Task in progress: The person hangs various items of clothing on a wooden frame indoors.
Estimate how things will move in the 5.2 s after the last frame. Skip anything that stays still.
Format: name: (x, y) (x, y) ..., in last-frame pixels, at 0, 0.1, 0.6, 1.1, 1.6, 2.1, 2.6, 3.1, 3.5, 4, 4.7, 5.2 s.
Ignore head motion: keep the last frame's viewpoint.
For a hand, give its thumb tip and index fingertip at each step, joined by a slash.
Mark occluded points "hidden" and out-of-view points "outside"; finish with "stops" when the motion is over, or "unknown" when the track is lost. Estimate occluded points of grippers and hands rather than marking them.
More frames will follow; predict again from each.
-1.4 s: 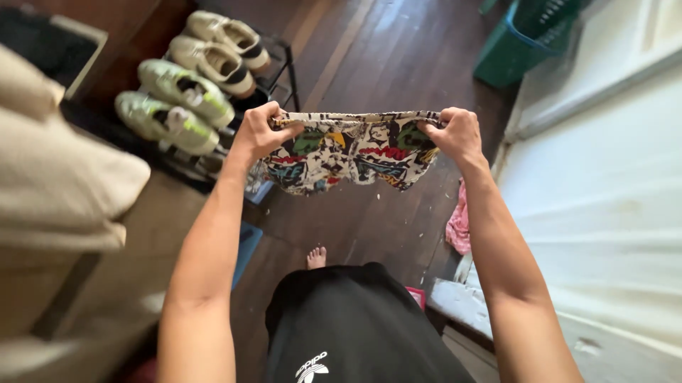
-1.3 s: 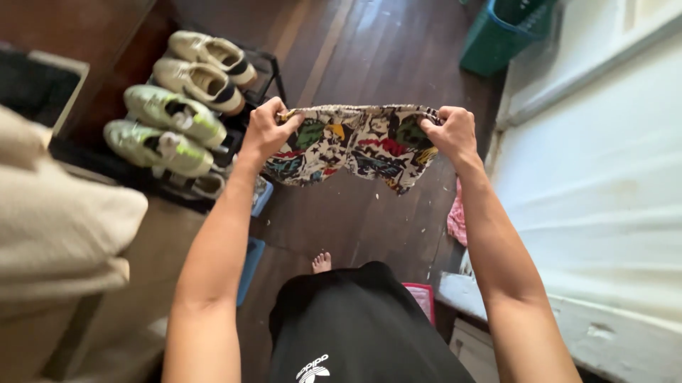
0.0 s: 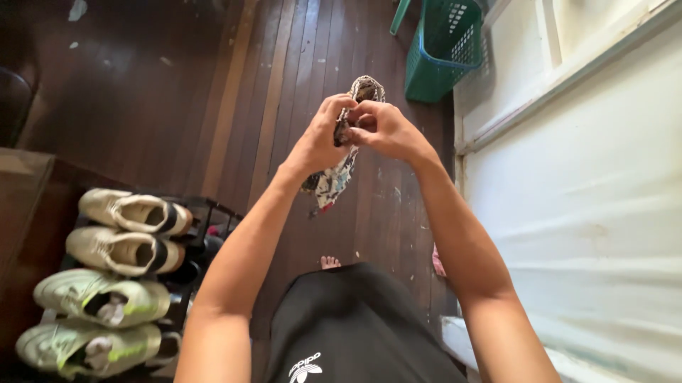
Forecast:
comic-print shorts: (343, 149) (344, 133) (314, 79) (293, 6) outside outside outside outside outside outside outside outside
left hand: (354, 143)/(352, 103) (348, 122)/(347, 83) (301, 59)/(315, 24) outside outside outside outside outside outside outside outside outside
right hand: (349, 135)/(348, 123) (353, 121)/(348, 101) (351, 69)/(351, 43) outside outside outside outside outside outside outside outside outside

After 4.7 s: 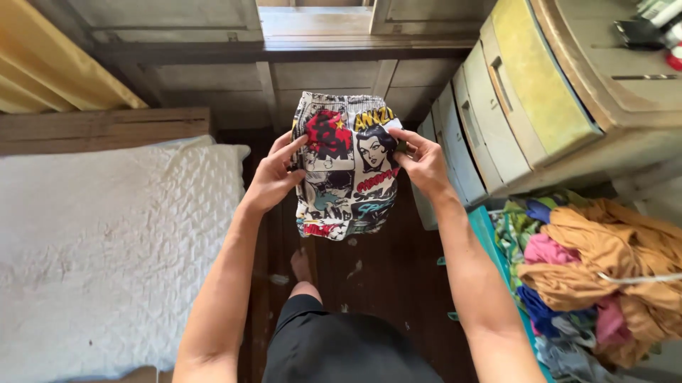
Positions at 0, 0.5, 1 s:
comic-print shorts: (345, 164) (319, 59) outside
left hand: (304, 177)/(309, 139) (282, 71)/(288, 27) outside
right hand: (395, 156)/(389, 133) (361, 65)/(360, 31) outside

